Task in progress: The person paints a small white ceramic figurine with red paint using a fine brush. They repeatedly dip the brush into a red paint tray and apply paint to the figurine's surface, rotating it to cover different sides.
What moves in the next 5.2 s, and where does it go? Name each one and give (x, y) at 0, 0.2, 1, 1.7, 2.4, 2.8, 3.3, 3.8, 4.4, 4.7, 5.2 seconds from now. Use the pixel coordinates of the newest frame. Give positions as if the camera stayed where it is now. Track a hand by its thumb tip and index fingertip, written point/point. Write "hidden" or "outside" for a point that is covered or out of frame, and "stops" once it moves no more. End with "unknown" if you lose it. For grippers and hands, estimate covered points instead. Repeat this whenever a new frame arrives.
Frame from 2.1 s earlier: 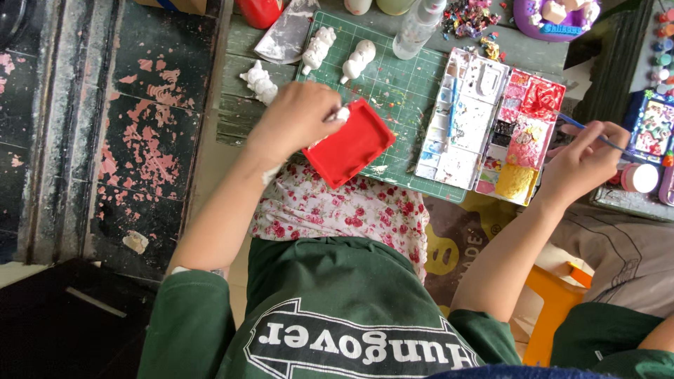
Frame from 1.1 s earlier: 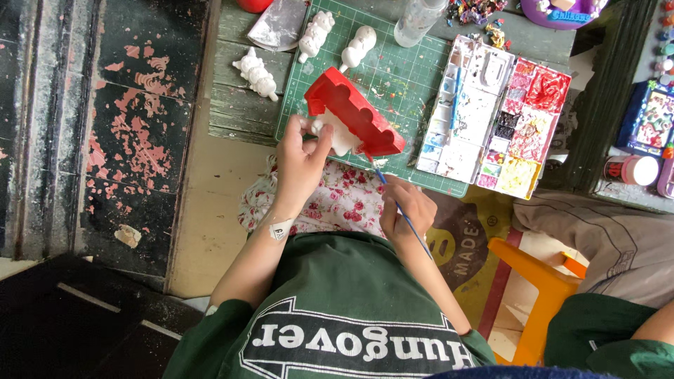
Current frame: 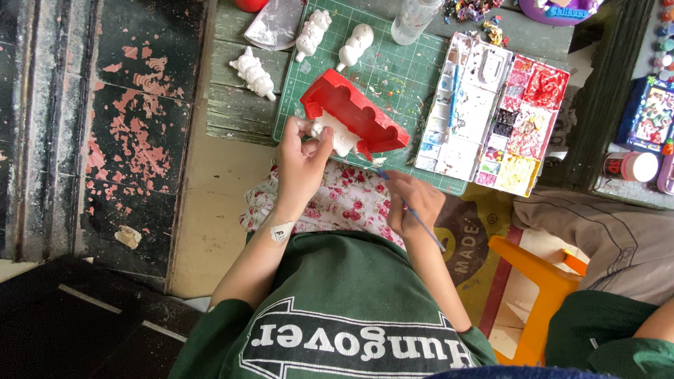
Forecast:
red and white ceramic figurine with tray-shaped base: (351, 117) (350, 116) (301, 84) (322, 74) (324, 79) (322, 81) (305, 76) (311, 85) (310, 88) (314, 93) (316, 94)
blue paintbrush with red tip: (409, 207) (402, 201) (457, 4) (383, 146) (375, 141) (371, 146) (408, 144) (455, 202) (379, 158) (382, 160) (385, 157)
clear spray bottle: (415, 18) (415, 18) (422, 0) (337, 138) (334, 138) (335, 140) (420, 111) (401, 90) stops
left hand: (329, 132)/(319, 130) (329, 132)/(318, 130) (282, 106)/(275, 106) (304, 101)/(290, 105) (306, 105)/(291, 110) (305, 106)/(289, 110) (287, 101)/(277, 103) (299, 104)/(288, 103) (298, 108)/(283, 109) (300, 112)/(286, 112) (301, 113)/(288, 112)
right hand: (394, 183)/(393, 183) (395, 185)/(393, 186) (398, 6)/outside (343, 160)/(354, 154) (337, 149)/(351, 144) (334, 149)/(353, 144) (391, 96)/(436, 113) (464, 208)/(435, 167) (378, 151)/(370, 143) (384, 153)/(374, 150) (385, 147)/(374, 145)

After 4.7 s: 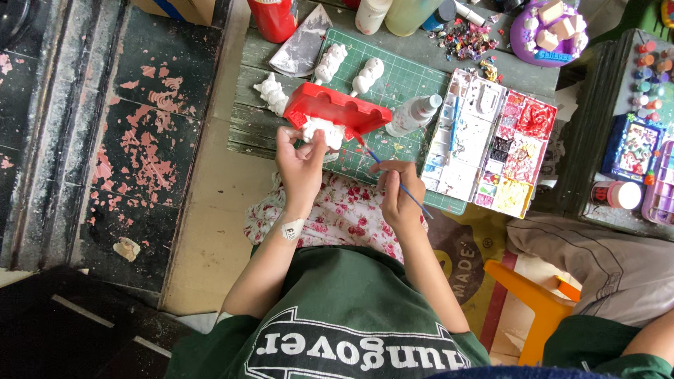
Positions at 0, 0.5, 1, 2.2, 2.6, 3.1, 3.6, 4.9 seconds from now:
blue paintbrush with red tip: (394, 177) (398, 174) (400, 171) (404, 169) (404, 167) (405, 169) (405, 175) (415, 177)
right hand: (397, 170)/(387, 167) (398, 165)/(387, 163) (401, 163)/(389, 161) (405, 159)/(393, 159) (409, 160)/(395, 159) (412, 162)/(397, 163) (408, 168)/(395, 167) (424, 173)/(416, 172)

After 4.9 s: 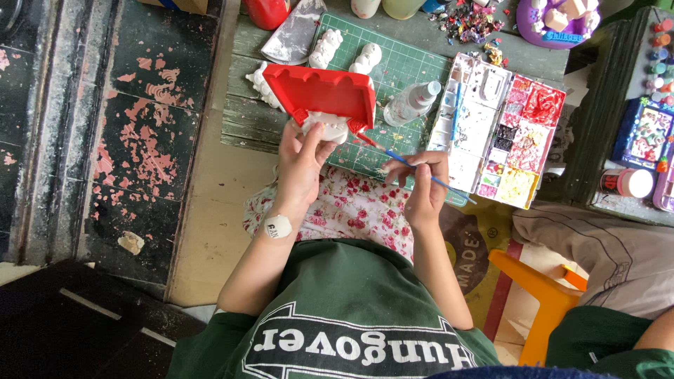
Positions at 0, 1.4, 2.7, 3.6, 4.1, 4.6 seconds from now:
red and white ceramic figurine with tray-shaped base: (322, 100) (332, 109) (339, 107) (334, 102) (340, 106) (344, 108)
blue paintbrush with red tip: (414, 167) (409, 171) (389, 181) (389, 186) (400, 180) (415, 177)
left hand: (317, 126)/(314, 114) (323, 130)/(308, 114) (327, 130)/(309, 119) (322, 128)/(310, 118) (327, 128)/(312, 116) (330, 132)/(315, 118)
right hand: (424, 163)/(416, 162) (415, 166)/(408, 164) (384, 173)/(386, 171) (385, 178)/(385, 174) (402, 172)/(398, 169) (421, 165)/(410, 165)

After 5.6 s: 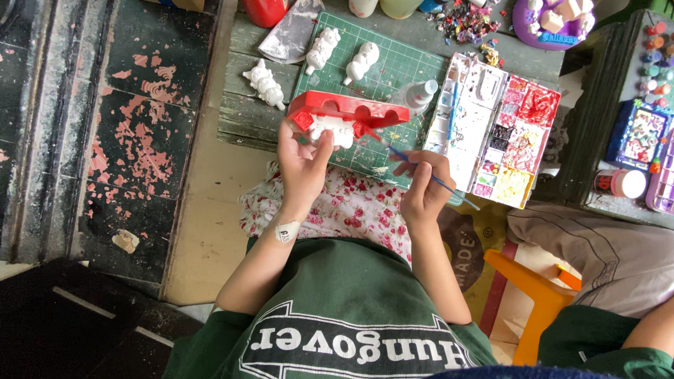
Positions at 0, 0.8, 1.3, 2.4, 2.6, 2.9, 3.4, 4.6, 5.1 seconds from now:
red and white ceramic figurine with tray-shaped base: (344, 115) (342, 117) (297, 111) (317, 116) (318, 115) (317, 114) (322, 115) (318, 116) (338, 117)
blue paintbrush with red tip: (421, 171) (416, 169) (447, 164) (611, 138) (612, 113) (611, 113) (614, 103) (622, 71) (523, 180)
left hand: (329, 135)/(312, 117) (328, 135)/(311, 121) (287, 129)/(267, 114) (313, 133)/(290, 109) (313, 134)/(292, 109) (312, 132)/(289, 107) (316, 132)/(294, 106) (310, 132)/(288, 108) (325, 130)/(306, 110)
right hand: (422, 161)/(408, 158) (422, 162)/(408, 159) (480, 161)/(459, 162) (621, 121)/(614, 125) (620, 94)/(612, 100) (620, 91)/(609, 96) (619, 83)/(617, 88) (649, 38)/(639, 45) (524, 176)/(529, 175)

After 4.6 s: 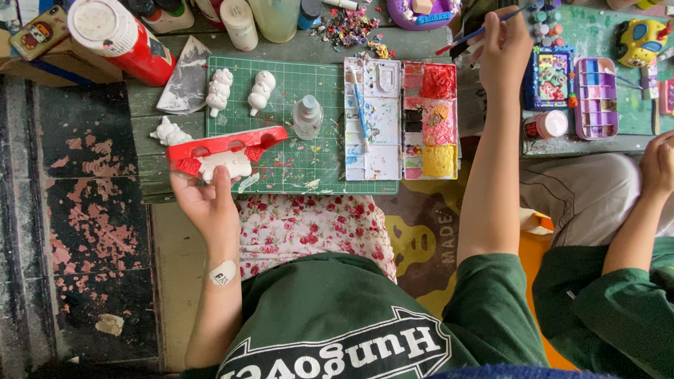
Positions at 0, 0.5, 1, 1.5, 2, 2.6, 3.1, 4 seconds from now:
red and white ceramic figurine with tray-shaped base: (226, 151) (244, 146) (209, 140) (192, 134) (199, 134) (197, 133) (198, 134) (221, 141)
blue paintbrush with red tip: (482, 29) (425, 153) (323, 106) (299, 160) (286, 150) (315, 119) (379, 164) (303, 156)
clear spray bottle: (306, 117) (306, 117) (298, 103) (257, 157) (255, 150) (283, 126) (299, 91) (299, 91)
left hand: (223, 168)/(193, 152) (235, 162)/(209, 149) (206, 159)/(186, 151) (192, 156)/(175, 151) (196, 157)/(179, 151) (197, 156)/(180, 151) (199, 157)/(182, 151) (216, 162)/(197, 154)
right hand: outside/(486, 3) (423, 149)/(430, 147) (278, 111)/(306, 84) (260, 179)/(269, 176) (260, 170)/(255, 162) (262, 136)/(279, 124) (382, 157)/(357, 129) (309, 141)/(301, 149)

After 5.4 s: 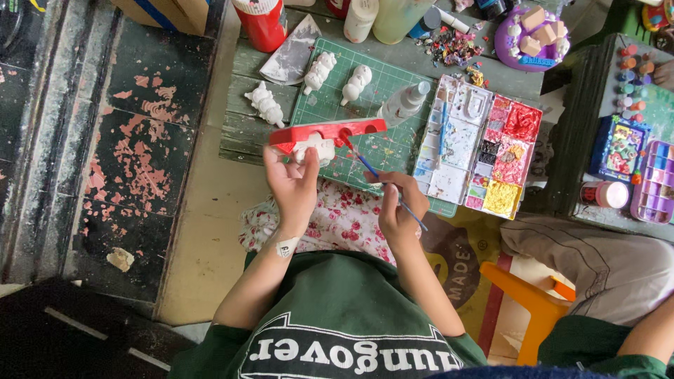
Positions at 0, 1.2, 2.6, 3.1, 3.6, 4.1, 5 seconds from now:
red and white ceramic figurine with tray-shaped base: (325, 138) (347, 139) (353, 146) stops
blue paintbrush with red tip: (384, 183) (403, 198) (372, 188) (368, 190) (366, 188) (374, 185) (372, 187)
left hand: (314, 151)/(293, 137) (334, 157)/(317, 142) (335, 162)/(322, 154) (338, 158)/(321, 152) (338, 161)/(323, 152) (337, 158)/(323, 150) (335, 159)/(320, 155)
right hand: (393, 181)/(386, 178) (404, 196)/(400, 191) (372, 187)/(367, 181) (365, 191)/(361, 184) (362, 186)/(359, 178) (376, 181)/(369, 175) (367, 185)/(365, 181)

